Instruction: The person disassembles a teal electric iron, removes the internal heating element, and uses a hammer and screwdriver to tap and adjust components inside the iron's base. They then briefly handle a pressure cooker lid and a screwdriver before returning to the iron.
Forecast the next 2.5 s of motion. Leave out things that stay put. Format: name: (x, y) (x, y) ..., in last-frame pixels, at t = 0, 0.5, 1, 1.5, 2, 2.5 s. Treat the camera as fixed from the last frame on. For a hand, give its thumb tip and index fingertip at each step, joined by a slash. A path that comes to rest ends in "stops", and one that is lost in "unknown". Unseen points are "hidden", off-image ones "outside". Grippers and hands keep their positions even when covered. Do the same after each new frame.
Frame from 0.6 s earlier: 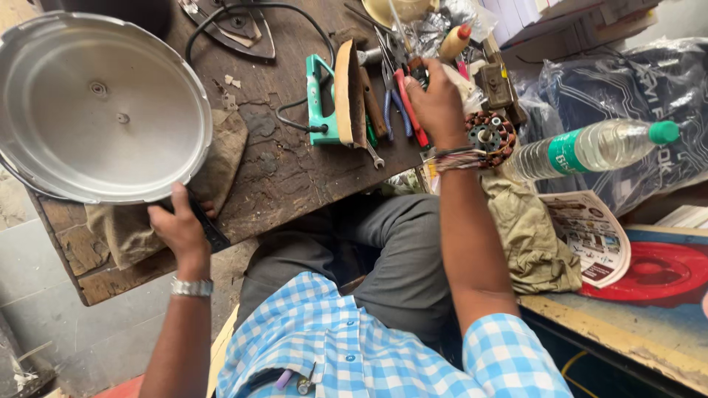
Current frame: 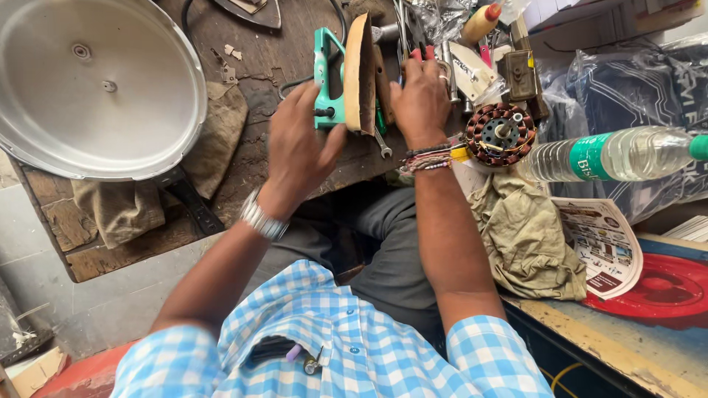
teal electric iron body: (345, 77) (317, 80) (318, 85) (313, 89) (320, 80) (321, 82)
left hand: (339, 128)/(316, 85) (295, 104)/(290, 60) (297, 115)/(288, 76) (302, 119)/(282, 83) (298, 118)/(285, 101) (298, 133)/(264, 109)
right hand: (392, 89)/(407, 69) (368, 64)/(376, 57) (344, 99)/(343, 89) (355, 84)/(360, 72) (346, 84)/(355, 79) (366, 73)/(378, 55)

